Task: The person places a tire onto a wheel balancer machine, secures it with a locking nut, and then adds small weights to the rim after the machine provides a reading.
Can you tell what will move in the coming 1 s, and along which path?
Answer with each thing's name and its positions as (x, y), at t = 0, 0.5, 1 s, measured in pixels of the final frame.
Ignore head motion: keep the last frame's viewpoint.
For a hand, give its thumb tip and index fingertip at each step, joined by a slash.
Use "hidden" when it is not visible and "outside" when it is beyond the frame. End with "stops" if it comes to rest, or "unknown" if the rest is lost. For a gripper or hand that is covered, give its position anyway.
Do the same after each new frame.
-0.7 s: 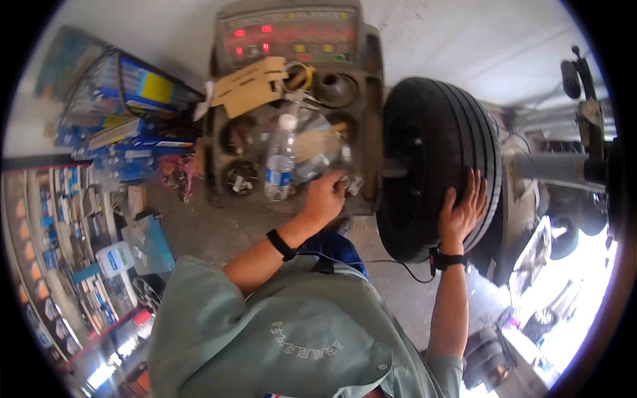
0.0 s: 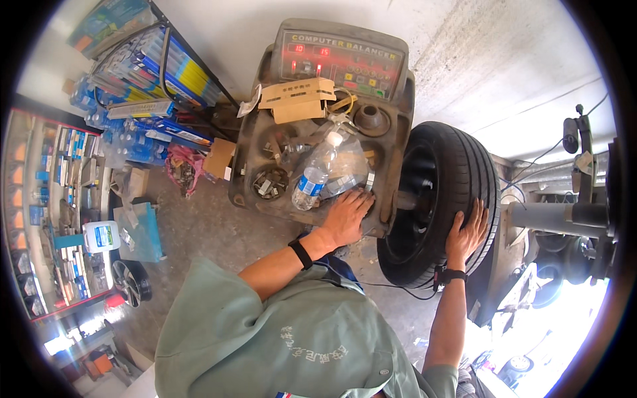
right hand: (462, 212)/(479, 199) (454, 235)/(473, 222) (452, 238)/(472, 226)

